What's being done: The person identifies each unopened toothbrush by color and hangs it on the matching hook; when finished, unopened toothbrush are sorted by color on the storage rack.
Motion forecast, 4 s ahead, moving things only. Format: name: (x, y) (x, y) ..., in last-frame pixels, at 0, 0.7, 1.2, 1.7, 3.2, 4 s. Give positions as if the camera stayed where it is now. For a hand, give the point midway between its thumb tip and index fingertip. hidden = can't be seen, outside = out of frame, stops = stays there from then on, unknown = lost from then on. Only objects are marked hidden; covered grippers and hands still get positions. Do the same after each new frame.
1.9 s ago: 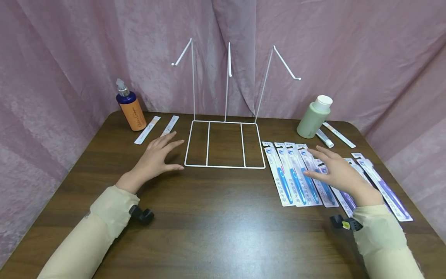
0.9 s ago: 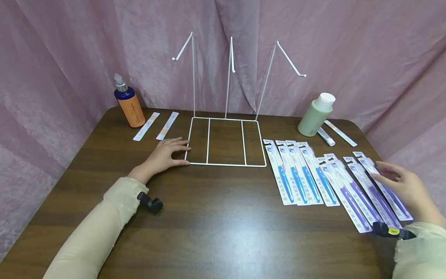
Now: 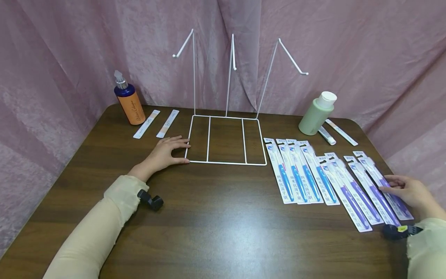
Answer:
packaged purple toothbrush: (383, 185) (387, 184) (391, 163) (384, 135) (303, 110) (284, 87)
right hand: (378, 182) (380, 183) (388, 162) (384, 134) (303, 116) (281, 95)

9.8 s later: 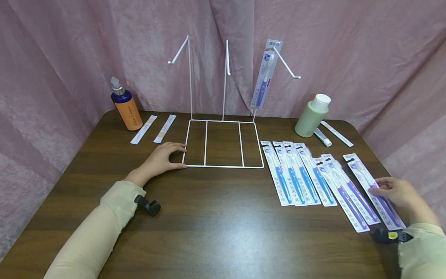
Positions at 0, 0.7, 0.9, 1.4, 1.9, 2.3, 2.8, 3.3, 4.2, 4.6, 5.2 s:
packaged purple toothbrush: (374, 191) (384, 169) (378, 159) (357, 140) (333, 121) (317, 111) (307, 112) (297, 112) (282, 99) (276, 92) (272, 83)
right hand: (370, 186) (381, 165) (376, 157) (355, 140) (335, 123) (320, 115) (310, 117) (299, 118) (282, 104) (276, 97) (272, 89)

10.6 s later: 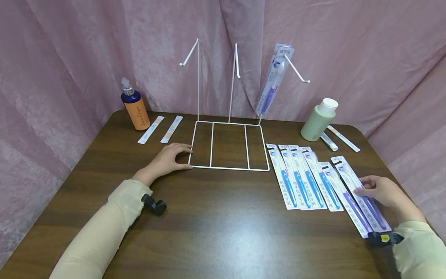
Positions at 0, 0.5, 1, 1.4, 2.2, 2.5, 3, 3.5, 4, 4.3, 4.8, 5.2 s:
packaged purple toothbrush: (361, 195) (373, 186) (372, 164) (354, 148) (330, 117) (321, 114) (314, 115) (301, 115) (293, 108) (290, 103) (284, 96) (280, 92)
right hand: (354, 186) (366, 177) (366, 157) (351, 143) (332, 118) (323, 115) (315, 118) (302, 117) (294, 110) (290, 106) (284, 98) (281, 94)

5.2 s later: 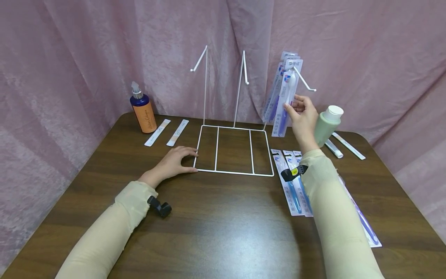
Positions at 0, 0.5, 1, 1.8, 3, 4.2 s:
right hand: (287, 100) (283, 100) (293, 98) (326, 105) (351, 162) (345, 199)

